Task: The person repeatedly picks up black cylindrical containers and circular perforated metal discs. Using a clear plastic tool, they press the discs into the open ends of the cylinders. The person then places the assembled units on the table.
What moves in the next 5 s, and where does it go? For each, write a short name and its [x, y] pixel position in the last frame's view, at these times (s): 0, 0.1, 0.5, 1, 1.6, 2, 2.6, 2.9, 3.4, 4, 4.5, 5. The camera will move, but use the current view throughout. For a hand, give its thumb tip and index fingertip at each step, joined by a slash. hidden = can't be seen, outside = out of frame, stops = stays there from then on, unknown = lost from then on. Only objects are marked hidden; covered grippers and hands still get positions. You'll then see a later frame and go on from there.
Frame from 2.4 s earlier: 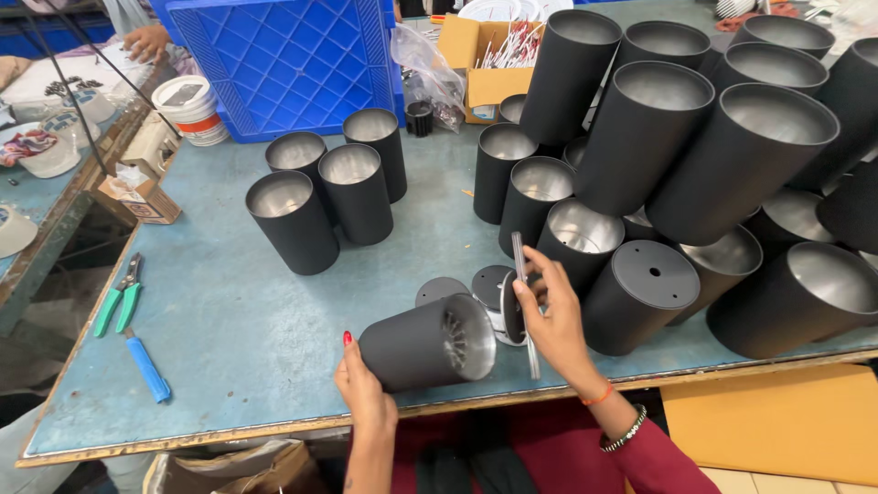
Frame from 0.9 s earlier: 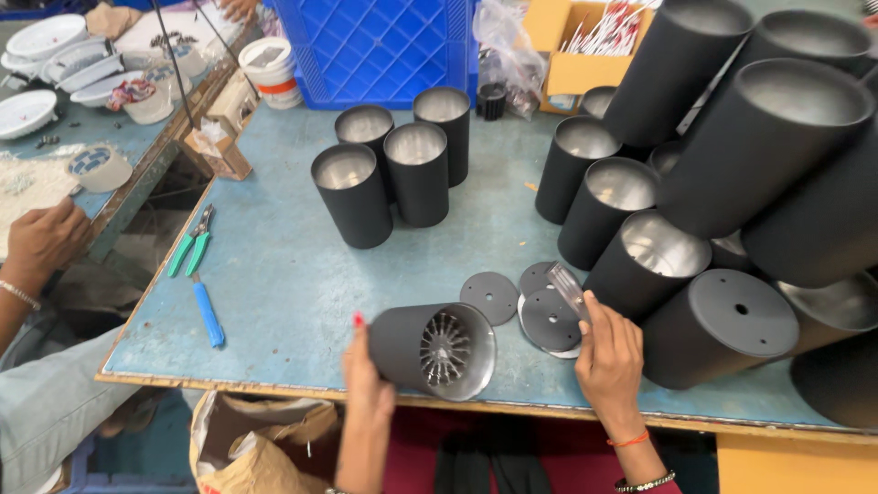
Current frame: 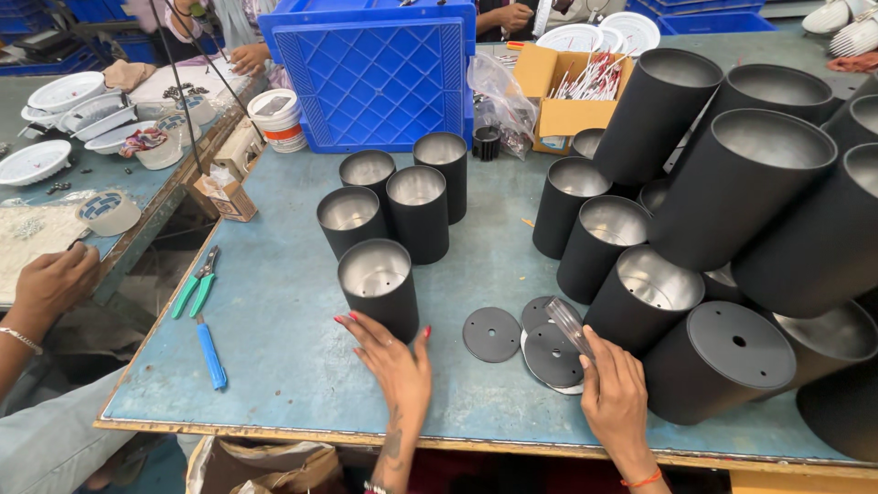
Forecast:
clear plastic two-pin tool: [572, 331] [572, 331] [570, 332] [567, 331] [573, 330] [582, 334] [571, 333] [574, 331] [604, 350] [529, 388] [518, 391] [517, 385]
black metal cylinder: [380, 291] [375, 274] [384, 239] [378, 232] stops
black metal cylinder: [735, 189] [735, 189] [735, 189] [735, 189] [735, 189] [735, 189] [588, 245] [429, 334] [458, 367] stops
black perforated metal disc: hidden hidden hidden hidden hidden hidden hidden [478, 340] [505, 374] [508, 378] [510, 386] [504, 381]
left hand: [425, 329]/[351, 310] [411, 311]/[340, 294] [419, 273]/[349, 252] [414, 257]/[365, 229] [573, 274]/[583, 230] [735, 234]/[762, 136] [552, 228]/[542, 230] [363, 312]/[377, 307] [397, 342]/[411, 344] [397, 343]/[411, 349] [402, 342]/[417, 359] [389, 335]/[406, 370]
right hand: [586, 358]/[588, 328] [585, 358]/[588, 329] [583, 359]/[586, 330] [579, 356]/[583, 327] [584, 354]/[589, 327] [585, 354]/[591, 326] [580, 353]/[586, 324] [584, 354]/[590, 327] [602, 367]/[609, 344] [526, 391]/[535, 363] [513, 389]/[528, 340] [516, 363]/[529, 328]

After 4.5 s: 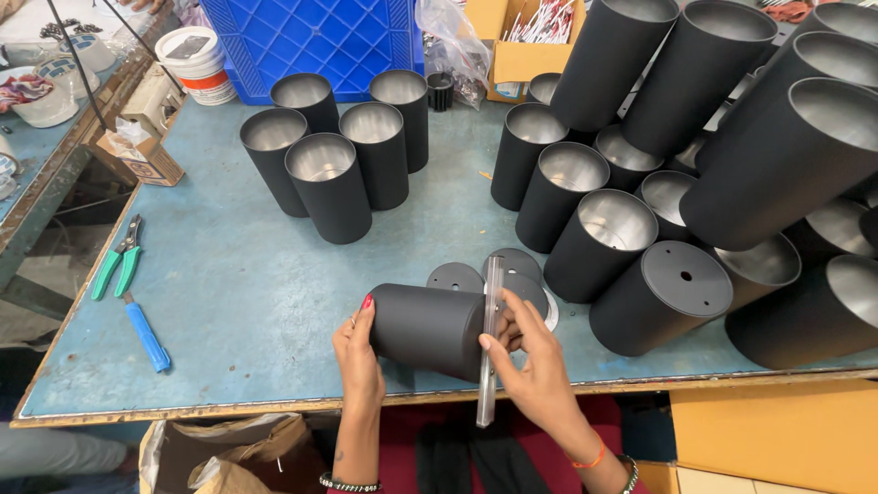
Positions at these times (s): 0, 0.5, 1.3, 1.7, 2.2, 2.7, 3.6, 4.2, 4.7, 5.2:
clear plastic two-pin tool: [490, 340] [489, 335] [475, 293] [434, 295] [413, 319] [452, 301] [502, 340] [463, 331] [487, 333] [464, 318]
black metal cylinder: [428, 331] [422, 327] [413, 303] [394, 306] [402, 324] [409, 303] [429, 331] [411, 320] [438, 313] [422, 298]
black perforated metal disc: [480, 338] [474, 332] hidden hidden hidden [450, 290] [450, 311] [450, 327] [480, 339] [456, 302]
left hand: [366, 304]/[384, 320] [352, 297]/[373, 332] [350, 275]/[367, 302] [345, 277]/[369, 293] [365, 267]/[381, 287] [342, 289]/[370, 300] [352, 315]/[377, 329] [344, 286]/[366, 312] [414, 243]/[408, 273] [364, 259]/[376, 283]
right hand: [485, 339]/[497, 291] [487, 313]/[498, 278] [463, 262]/[471, 232] [417, 276]/[431, 232] [420, 340]/[397, 291] [462, 305]/[443, 285] [493, 282]/[495, 261] [446, 287]/[455, 250] [513, 393]/[484, 394] [493, 307]/[462, 304]

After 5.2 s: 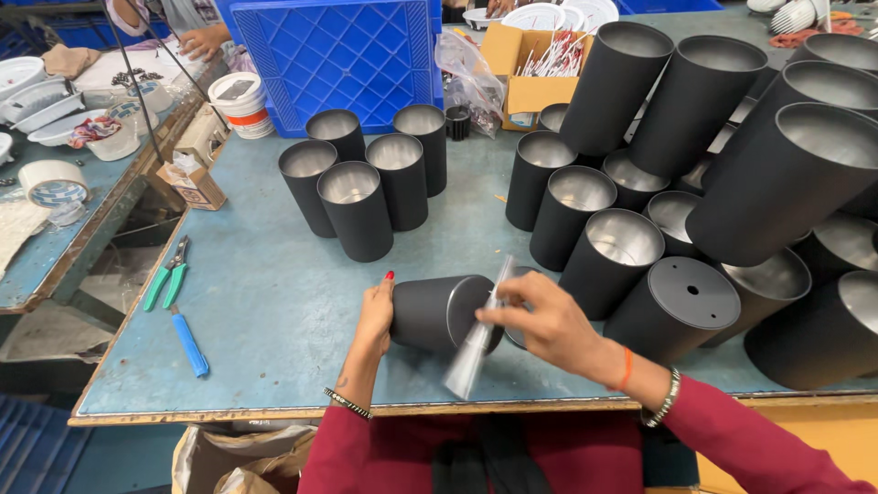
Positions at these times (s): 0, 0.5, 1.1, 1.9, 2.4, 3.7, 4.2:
clear plastic two-pin tool: [481, 327] [500, 309] [546, 300] [544, 351] [566, 347] [537, 316] [537, 313]
black metal cylinder: [443, 314] [446, 308] [448, 304] [428, 328] [428, 346] [389, 253] [360, 251]
black perforated metal disc: [475, 316] [484, 303] [521, 314] [513, 344] stops
left hand: [389, 276]/[399, 299] [387, 280]/[401, 303] [381, 286]/[402, 299] [367, 308]/[387, 315] [365, 309]/[383, 322] [360, 216]/[362, 234] [394, 273]/[327, 241]
right hand: [509, 317]/[479, 313] [498, 304]/[505, 253] [523, 323]/[514, 317] [522, 346]/[517, 328] [552, 345]/[552, 318] [546, 325]/[545, 304] [547, 327]/[547, 307]

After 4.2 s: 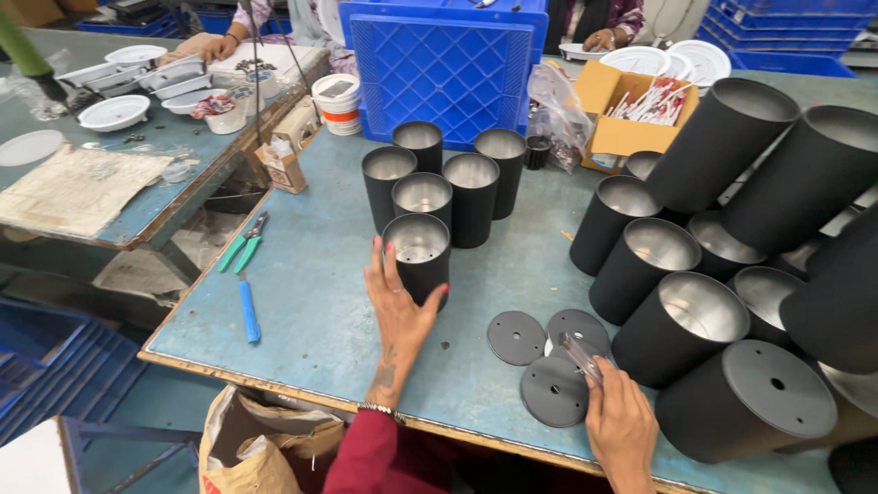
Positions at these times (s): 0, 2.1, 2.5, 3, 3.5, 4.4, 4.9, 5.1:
clear plastic two-pin tool: [586, 362] [609, 353] [584, 359] [591, 367] [598, 376] [620, 358] [595, 372] [594, 374]
black metal cylinder: [418, 259] [370, 208] stops
black metal cylinder: [678, 327] [678, 327] [678, 327] [692, 313] [577, 306] [490, 333] [512, 355] [513, 354]
black perforated metal disc: hidden hidden hidden hidden hidden [506, 336] [545, 373] [546, 372]
left hand: [446, 287]/[390, 243] [375, 273]/[347, 247] [384, 277]/[374, 243] [692, 366]/[697, 334] [572, 330]/[552, 322] [452, 290]/[462, 315] [479, 288]/[481, 317] [482, 287]/[483, 314]
right hand: [593, 380]/[598, 359] [629, 355]/[634, 335] [596, 381]/[604, 358] [608, 389]/[617, 379] [606, 386]/[612, 386] [613, 375]/[603, 360] [585, 383]/[589, 370] [582, 391]/[591, 376]

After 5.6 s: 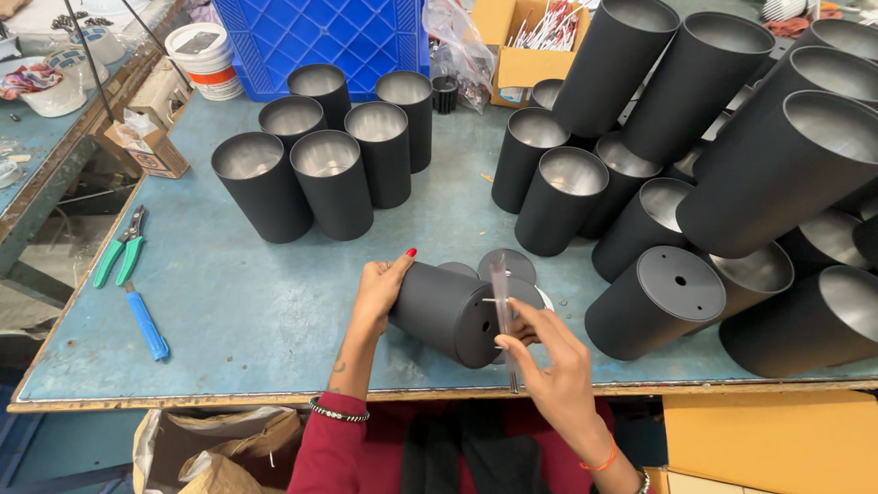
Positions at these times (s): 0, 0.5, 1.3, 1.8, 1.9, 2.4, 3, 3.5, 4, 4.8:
clear plastic two-pin tool: [505, 321] [486, 311] [491, 345] [486, 322] [484, 329] [492, 328] [491, 322] [518, 316] [546, 290] [533, 302]
black metal cylinder: [447, 314] [447, 313] [444, 318] [444, 307] [441, 310] [445, 311] [442, 310] [442, 306] [435, 297] [407, 299]
black perforated metal disc: [484, 325] [483, 330] [478, 341] [482, 320] [479, 324] [483, 328] [486, 327] [499, 315] [532, 298] [549, 302]
left hand: [411, 252]/[412, 282] [414, 252]/[413, 283] [415, 247]/[399, 278] [405, 246]/[397, 278] [407, 247]/[398, 279] [408, 245]/[397, 278] [407, 246]/[398, 278] [402, 246]/[394, 277] [385, 252]/[391, 279] [364, 259]/[383, 276]
right hand: [501, 339]/[512, 302] [483, 340]/[493, 290] [489, 340]/[515, 273] [496, 370]/[478, 367] [489, 355]/[496, 318] [502, 357]/[494, 355] [496, 358]/[496, 357] [507, 324]/[527, 276] [531, 307]/[553, 266] [546, 329]/[530, 293]

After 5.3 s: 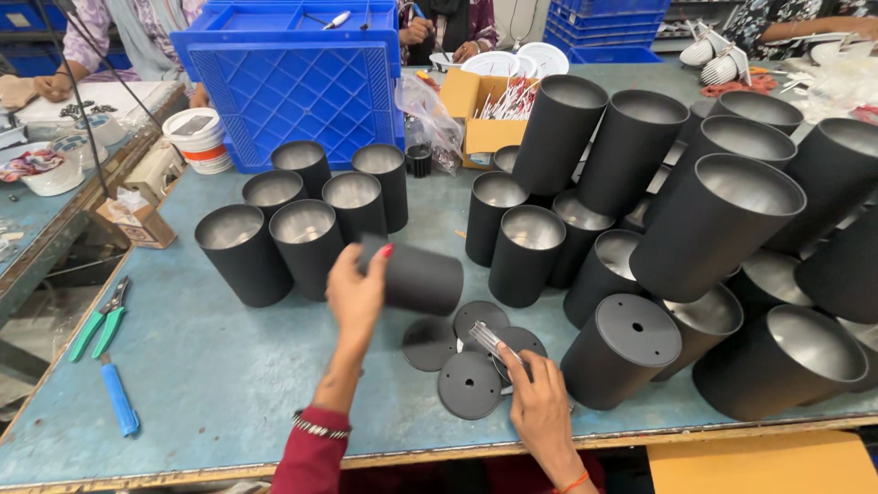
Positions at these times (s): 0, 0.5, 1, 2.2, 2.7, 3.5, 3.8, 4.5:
clear plastic two-pin tool: [499, 353] [503, 352] [508, 355] [509, 350] [510, 364] [441, 391] stops
black metal cylinder: [409, 277] [444, 239] [406, 199] [410, 213] stops
black metal cylinder: [557, 134] [557, 134] [557, 134] [356, 304] [381, 372] [388, 373] stops
left hand: [383, 256]/[366, 257] [454, 264]/[460, 226] [455, 213]/[451, 155] [285, 277]/[290, 267] [320, 336]/[335, 348] [326, 331]/[336, 363] [332, 330]/[341, 365] [341, 320]/[346, 352]
right hand: [514, 377]/[503, 344] [519, 376]/[509, 345] [517, 374]/[507, 343] [520, 374]/[526, 343] [509, 382]/[514, 358] [438, 386]/[449, 354] [429, 389]/[443, 340] [443, 403]/[437, 377]

